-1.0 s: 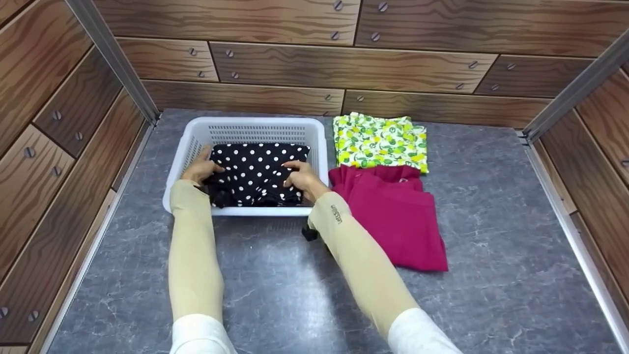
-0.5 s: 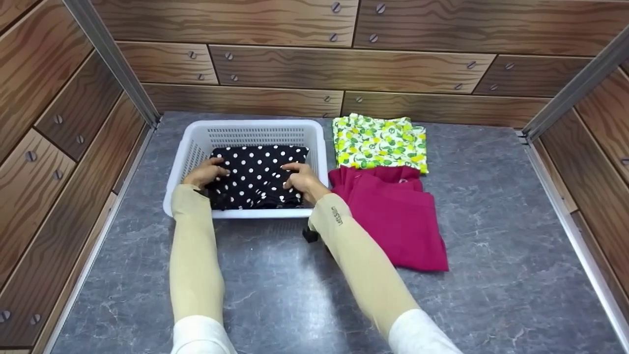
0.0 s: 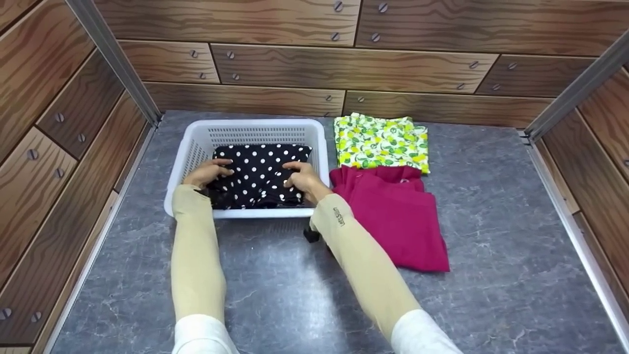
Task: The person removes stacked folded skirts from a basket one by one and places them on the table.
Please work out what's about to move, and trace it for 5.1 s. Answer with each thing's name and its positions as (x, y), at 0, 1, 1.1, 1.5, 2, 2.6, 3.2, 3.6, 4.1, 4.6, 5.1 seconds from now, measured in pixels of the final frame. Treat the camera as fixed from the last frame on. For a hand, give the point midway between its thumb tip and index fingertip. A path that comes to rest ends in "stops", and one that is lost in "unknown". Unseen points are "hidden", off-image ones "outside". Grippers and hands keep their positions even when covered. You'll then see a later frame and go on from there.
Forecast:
black folded skirt with white polka dots: (260, 176) (267, 152) (269, 150) (286, 145) (307, 151) (336, 158) (356, 163) (374, 166) (403, 174) (422, 180) (442, 193)
left hand: (244, 173) (249, 157) (252, 154) (263, 151) (280, 154) (308, 158) (327, 161) (345, 163) (373, 170) (388, 174) (407, 186)
right hand: (294, 181) (308, 159) (313, 155) (332, 149) (353, 154) (380, 163) (398, 171) (418, 176) (447, 186) (464, 191) (483, 204)

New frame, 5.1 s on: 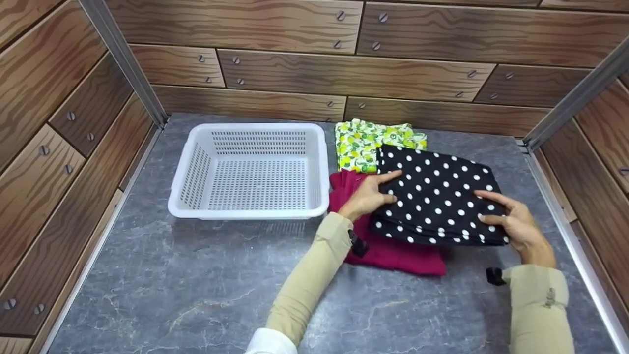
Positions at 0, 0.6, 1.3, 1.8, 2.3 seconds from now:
black folded skirt with white polka dots: (438, 197) (460, 208) (486, 218) (491, 225) (488, 227)
left hand: (405, 189) (426, 202) (455, 217) (464, 236) unknown
right hand: (479, 209) (501, 221) (523, 227) (535, 231) unknown

